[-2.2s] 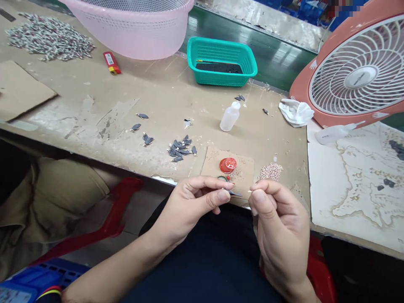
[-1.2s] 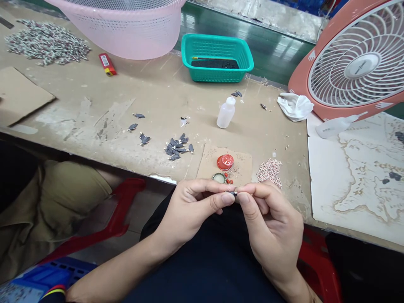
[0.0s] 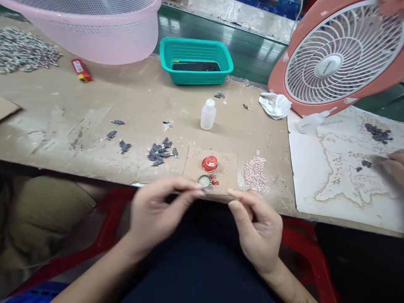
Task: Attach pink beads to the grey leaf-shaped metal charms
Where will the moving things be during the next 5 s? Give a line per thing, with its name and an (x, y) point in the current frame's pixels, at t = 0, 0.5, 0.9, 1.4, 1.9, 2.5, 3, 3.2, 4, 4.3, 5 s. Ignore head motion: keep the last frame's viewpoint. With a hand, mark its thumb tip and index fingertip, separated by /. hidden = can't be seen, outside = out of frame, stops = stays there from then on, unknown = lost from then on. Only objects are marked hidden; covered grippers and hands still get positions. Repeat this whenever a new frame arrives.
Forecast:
grey leaf-shaped charm: (206, 193) (170, 176) (141, 162) (104, 143) stops
grey leaf-shaped charm: hidden hidden hidden hidden hidden hidden (158, 167) (160, 165) (151, 170) (159, 175) (195, 195)
tiny pink bead: hidden (266, 182) (268, 180) (251, 204) (229, 201) (204, 198) (221, 179) (218, 175) (210, 166) (218, 167) (233, 187)
right hand: (236, 200)/(233, 191) (268, 186)/(266, 182) (273, 182)/(271, 184) (258, 205)/(253, 206) (228, 206)/(222, 199) (206, 204)/(203, 208) (223, 177)/(223, 183) (220, 173)/(220, 179) (214, 167)/(217, 170) (219, 165)/(223, 173) (233, 187)/(232, 193)

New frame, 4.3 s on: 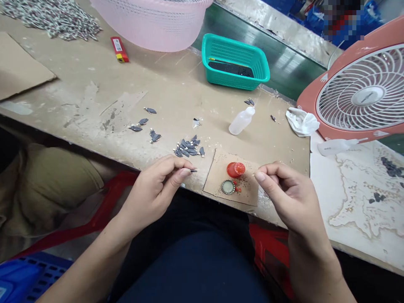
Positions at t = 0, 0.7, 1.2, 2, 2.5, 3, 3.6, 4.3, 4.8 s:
grey leaf-shaped charm: (193, 171) (233, 199) (231, 197) (245, 208) (244, 208) (244, 214) (241, 207) (185, 160) (174, 152)
tiny pink bead: (253, 174) (275, 198) (249, 189) (252, 207) (250, 207) hidden hidden hidden hidden
left hand: (186, 171)/(192, 171) (233, 199)/(237, 196) (228, 196)/(238, 192) (244, 210)/(254, 210) (243, 210)/(250, 212) (240, 213)/(249, 219) (243, 210)/(243, 209) (185, 172)/(194, 165) unknown
right hand: (256, 173)/(256, 181) (275, 198)/(273, 204) (255, 191)/(254, 196) (256, 212)/(255, 214) (255, 210)/(253, 215) (255, 216)/(251, 219) (254, 212)/(250, 212) (293, 197)/(288, 194) (289, 193)/(284, 188)

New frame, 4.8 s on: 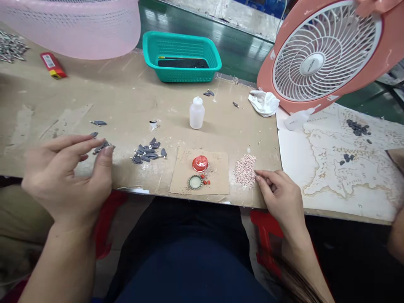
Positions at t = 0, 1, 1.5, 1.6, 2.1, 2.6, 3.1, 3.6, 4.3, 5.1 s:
grey leaf-shaped charm: (130, 164) (97, 151) stops
grey leaf-shaped charm: hidden hidden hidden hidden hidden (140, 162) (134, 162) (133, 175) (196, 204) (200, 208)
tiny pink bead: (255, 173) (218, 202) (207, 204) (205, 205) (194, 207) (206, 173) (202, 165) (214, 171) (214, 201) (202, 204)
right hand: (258, 177)/(255, 173) (224, 210)/(218, 203) (207, 209)/(197, 206) (205, 208)/(197, 208) (199, 207)/(196, 211) (211, 173)/(210, 179) (202, 166)/(208, 169) (213, 173)/(218, 174) (220, 199)/(216, 205) (208, 205)/(204, 211)

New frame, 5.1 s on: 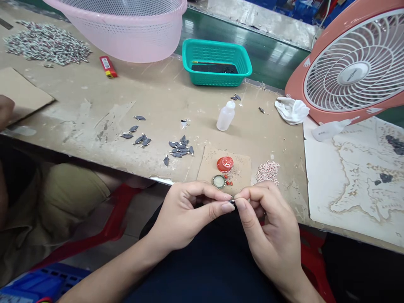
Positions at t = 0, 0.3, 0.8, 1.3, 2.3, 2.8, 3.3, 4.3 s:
tiny pink bead: hidden hidden hidden hidden hidden hidden (278, 178) (249, 198)
left hand: (235, 208)/(233, 204) (234, 209)/(233, 206) (234, 209)/(234, 210) (229, 209)/(232, 215) (224, 212)/(237, 217) unknown
right hand: (239, 201)/(236, 205) (241, 203)/(239, 207) (241, 204)/(237, 208) (238, 207)/(234, 213) (251, 215)/(250, 204) (291, 192)/(288, 187) (281, 181)/(277, 180) (252, 201)/(248, 200)

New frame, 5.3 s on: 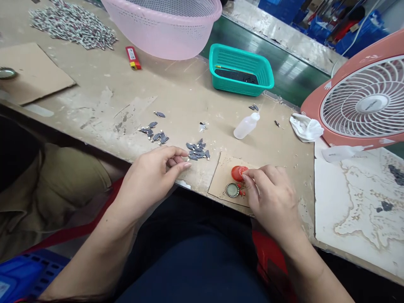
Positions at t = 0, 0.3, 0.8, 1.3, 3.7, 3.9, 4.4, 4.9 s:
grey leaf-shaped charm: (186, 163) (208, 176) (229, 192) (253, 210) (173, 138) hidden hidden hidden
tiny pink bead: (242, 174) (262, 177) (256, 191) (259, 213) hidden hidden hidden hidden
tiny pink bead: hidden hidden hidden hidden (283, 207) (282, 204) (287, 222) (258, 214)
left hand: (189, 163)/(189, 157) (209, 174)/(206, 171) (230, 192)/(226, 189) (254, 214)/(251, 209) (185, 141)/(179, 129) (201, 149)/(200, 141) (286, 223)/(281, 228) (263, 213)/(255, 224)
right hand: (247, 177)/(245, 179) (266, 177)/(262, 179) (261, 196)/(259, 198) (263, 217)/(261, 217) (288, 211)/(285, 207) (287, 208)/(283, 207) (292, 225)/(289, 224) (259, 218)/(256, 217)

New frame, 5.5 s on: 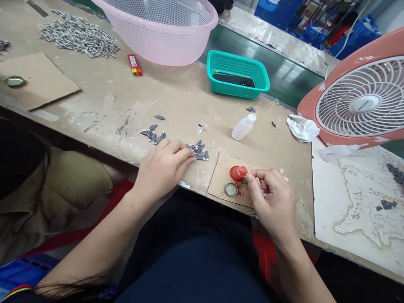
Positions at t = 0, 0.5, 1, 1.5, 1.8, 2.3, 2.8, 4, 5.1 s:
grey leaf-shaped charm: (193, 157) (192, 167) (205, 173) (238, 199) (251, 211) (250, 211) (247, 211) (251, 209) (245, 214)
tiny pink bead: (247, 174) (241, 172) (256, 183) (273, 203) (255, 209) (251, 209) (248, 208) hidden hidden
left hand: (192, 158)/(192, 159) (194, 170)/(196, 167) (207, 178)/(207, 172) (236, 200)/(237, 198) (249, 211)/(247, 210) (251, 212)/(248, 213) (248, 211)/(244, 215) (252, 210)/(251, 208) (240, 211)/(242, 217)
right hand: (250, 176)/(247, 181) (246, 175)/(244, 178) (260, 184)/(256, 190) (276, 203)/(272, 206) (258, 210)/(255, 213) (256, 212)/(253, 214) (253, 212)/(251, 217) (259, 211)/(256, 212) (250, 217)/(249, 214)

